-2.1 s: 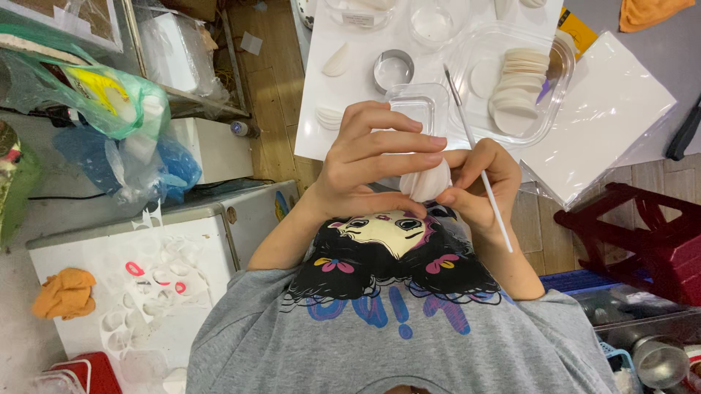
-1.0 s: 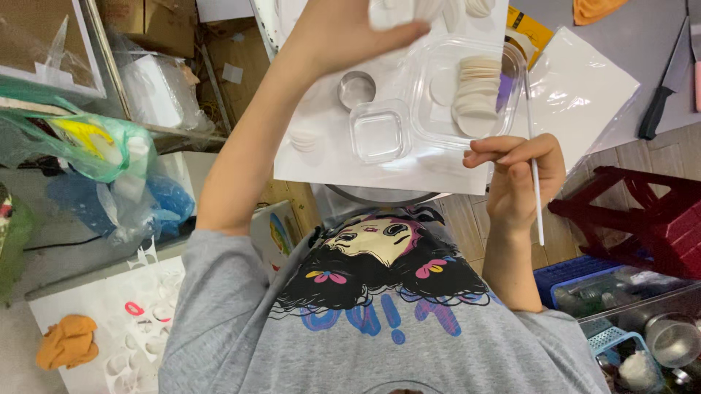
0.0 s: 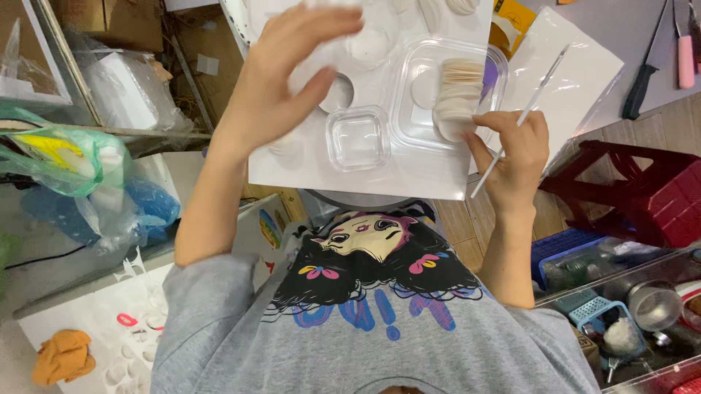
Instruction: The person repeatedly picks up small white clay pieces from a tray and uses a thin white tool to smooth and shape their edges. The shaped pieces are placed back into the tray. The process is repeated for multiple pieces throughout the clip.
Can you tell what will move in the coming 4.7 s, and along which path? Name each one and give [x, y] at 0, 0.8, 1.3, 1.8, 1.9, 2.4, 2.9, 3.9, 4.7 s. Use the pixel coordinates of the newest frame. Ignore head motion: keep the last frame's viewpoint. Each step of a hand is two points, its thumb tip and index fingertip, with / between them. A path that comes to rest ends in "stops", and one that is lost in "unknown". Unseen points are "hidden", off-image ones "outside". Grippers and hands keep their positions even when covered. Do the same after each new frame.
thin white brush: [520, 120] [505, 122] [501, 120] [496, 118] [501, 119] [458, 136] [440, 147] [523, 166] [536, 186]
folded white disc piece: hidden hidden hidden hidden [285, 47] [380, 169] [376, 160] [472, 151] [509, 140]
left hand: [313, 94]/[327, 66] [272, 169]/[276, 150] unknown
right hand: [467, 132]/[481, 122] [476, 134]/[470, 119] [473, 130]/[473, 121] [458, 130]/[465, 117] [462, 127]/[471, 112] [412, 153]/[413, 142] [396, 164]/[406, 151] [484, 153]/[498, 150] [515, 148]/[526, 147]

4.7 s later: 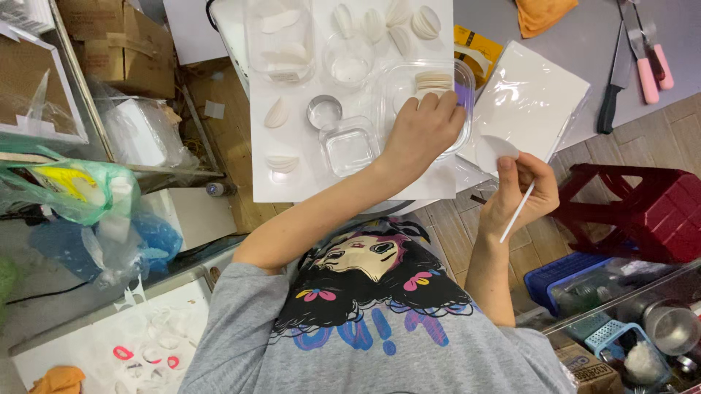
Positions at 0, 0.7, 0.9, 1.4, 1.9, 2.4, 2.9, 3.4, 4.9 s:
thin white brush: [528, 193] [494, 163] [465, 164] [444, 158] [417, 165] [439, 171] [432, 187] [390, 227] [403, 112]
folded white disc piece: [498, 151] [431, 172] [408, 178] [394, 173] [396, 197] [384, 203] [345, 202] [335, 233] [298, 186]
left hand: [442, 121]/[443, 122] [435, 170]/[419, 135] [414, 177]/[395, 142] [402, 171]/[394, 156] [360, 175]/[372, 163] [371, 225]/[370, 207] [341, 225]/[325, 192] [329, 260]/[327, 221] [272, 201]/[294, 182]
right hand: [504, 158]/[515, 157] [451, 168]/[462, 160] [425, 183]/[436, 171] [415, 173]/[419, 168] [440, 193]/[420, 192] [404, 194]/[408, 182] [374, 190]/[385, 172] [338, 234]/[335, 239] [355, 134]/[367, 131]

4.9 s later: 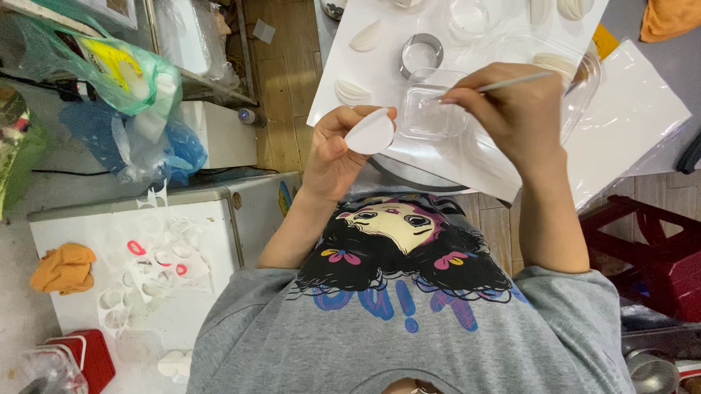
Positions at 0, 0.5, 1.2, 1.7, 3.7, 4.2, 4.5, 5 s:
thin white brush: [515, 82] [557, 187] [556, 151] [551, 137] [542, 180] [524, 173] [526, 173] [521, 119]
folded white disc piece: [370, 132] [420, 169] [388, 139] [384, 117] [501, 175] [480, 176] [480, 175] [456, 116]
left hand: [341, 140]/[365, 128] [385, 169]/[419, 158] [369, 147]/[383, 114] [381, 144]/[383, 83] unknown
right hand: [450, 92]/[462, 94] [546, 216]/[500, 176] [495, 144]/[492, 133] [488, 125]/[492, 119] [511, 182]/[514, 178] [492, 180]/[496, 175] [490, 178]/[498, 173] [452, 131]/[471, 124]

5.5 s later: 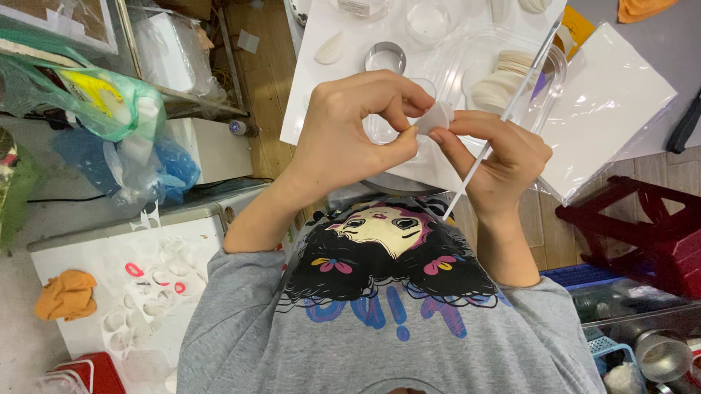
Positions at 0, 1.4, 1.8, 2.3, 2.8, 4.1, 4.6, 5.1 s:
thin white brush: [504, 118] [508, 123] [497, 150] [504, 151] [510, 151] [564, 143] [547, 114] [530, 138]
folded white disc piece: [434, 119] [446, 113] [433, 136] [434, 149] [426, 169] [445, 155] stops
left hand: [412, 129]/[394, 127] [431, 136]/[419, 134] [424, 125]/[422, 109] [434, 141]/[421, 124] [429, 181]/[424, 154] outside [268, 383]/[316, 314] [458, 141]/[462, 118]
right hand: [433, 130]/[454, 124] [439, 124]/[456, 122] [435, 141]/[451, 140] [426, 148]/[449, 148] [440, 168]/[452, 162] [514, 131]/[526, 128] [501, 123]/[510, 123] [481, 140]/[488, 134]

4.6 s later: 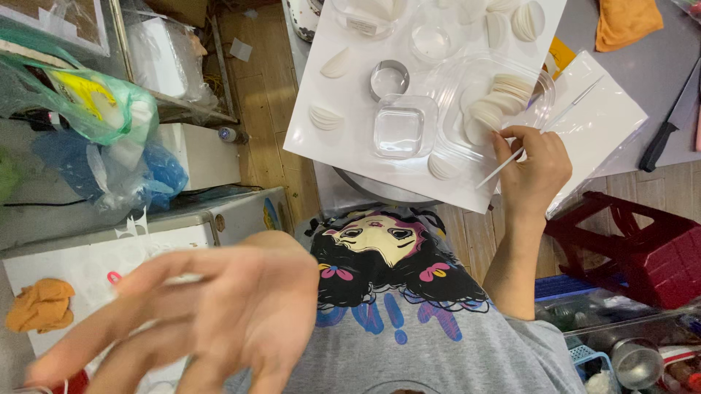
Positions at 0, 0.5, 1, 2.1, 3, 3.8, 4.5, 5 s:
thin white brush: [540, 132] [526, 155] [499, 160] [532, 167] [516, 137] [464, 149] [493, 163] [506, 153]
folded white disc piece: hidden [469, 145] [430, 170] [472, 157] [459, 132] [435, 178] [441, 177] [442, 178]
left hand: [280, 384]/[330, 316] [459, 155]/[464, 134] [425, 170]/[425, 147] [383, 4]/outside [412, 114]/[421, 91] [411, 158]/[431, 148] [430, 202]/[440, 169] [430, 204]/[430, 165]
right hand: [497, 140]/[506, 139] [479, 154]/[487, 149] [455, 167]/[465, 160] [493, 153]/[504, 150] [475, 130]/[484, 126] [477, 175]/[457, 169] [452, 174]/[462, 162] [435, 215]/[465, 149]

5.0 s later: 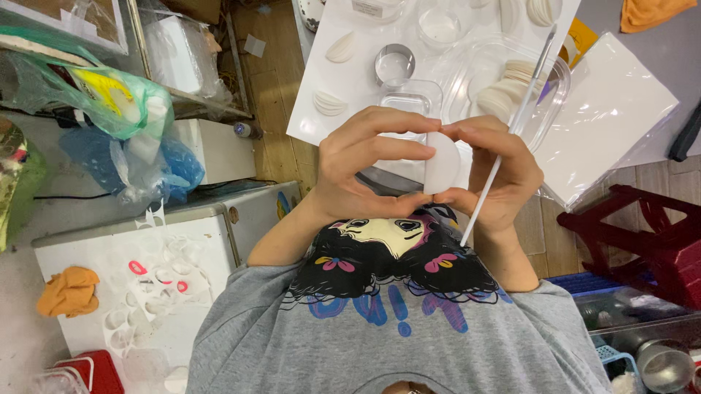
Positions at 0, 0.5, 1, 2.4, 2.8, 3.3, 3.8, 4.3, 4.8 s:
thin white brush: [508, 136] [502, 134] [531, 139] [469, 160] [487, 192] [534, 175] [498, 154] [491, 153] [482, 155]
folded white disc piece: [447, 156] [447, 156] [447, 156] [446, 152] [448, 183] [464, 168] [439, 167] [434, 171] [419, 165]
folded white disc piece: [441, 163] [357, 132] [360, 138] [360, 132] [393, 149] [425, 160] [434, 166] [431, 171] [417, 165]
left hand: [430, 190]/[427, 148] [346, 158]/[339, 106] [333, 152]/[353, 128] [338, 146]/[353, 125] [370, 161]/[385, 139] [413, 190]/[412, 152] [416, 192]/[419, 160] [417, 196]/[418, 165] [408, 169]/[409, 154]
right hand: [436, 202]/[466, 133] [442, 132]/[458, 93] [516, 135]/[499, 123] [436, 179]/[448, 152] [461, 195]/[461, 189] [481, 173]/[502, 172] [452, 168]/[464, 159] [447, 169]/[464, 163] [434, 176]/[454, 177]

